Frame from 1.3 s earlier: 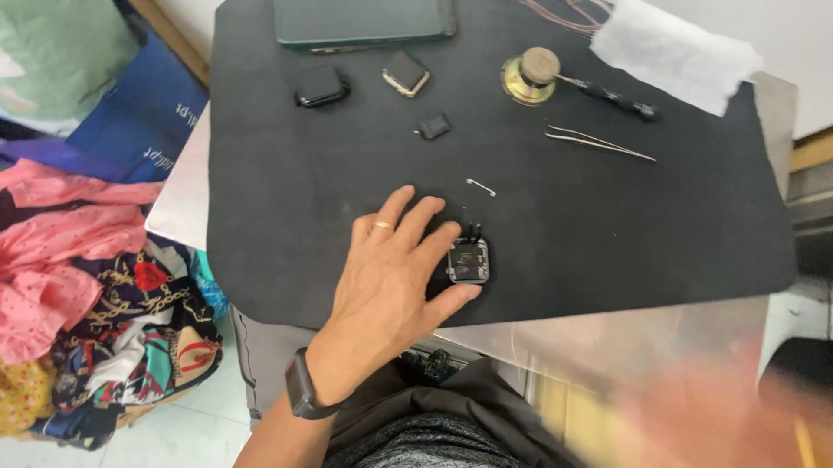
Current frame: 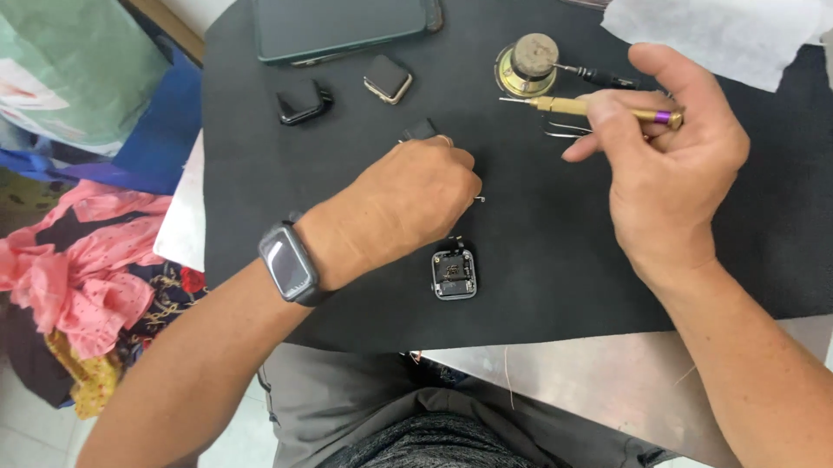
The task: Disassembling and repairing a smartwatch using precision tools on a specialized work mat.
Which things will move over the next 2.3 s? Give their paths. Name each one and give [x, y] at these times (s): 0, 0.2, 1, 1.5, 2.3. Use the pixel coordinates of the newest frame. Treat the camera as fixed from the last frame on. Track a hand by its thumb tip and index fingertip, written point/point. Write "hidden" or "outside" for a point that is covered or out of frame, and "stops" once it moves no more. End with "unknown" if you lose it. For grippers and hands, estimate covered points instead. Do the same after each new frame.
gold precision screwdriver: [596, 109] [605, 101] [623, 219] [614, 230] [612, 252]
small thin metal bracket: [478, 198] [464, 173] [449, 175] [520, 181] [510, 204]
left hand: [449, 187]/[438, 211] [452, 182]/[447, 194] [443, 193]/[453, 188] [467, 186]/[488, 167] [485, 224]/[500, 238]
right hand: [601, 98]/[627, 57] [609, 88]/[637, 44] [587, 158]/[577, 135] [546, 169]/[543, 181] [557, 175]/[533, 193]

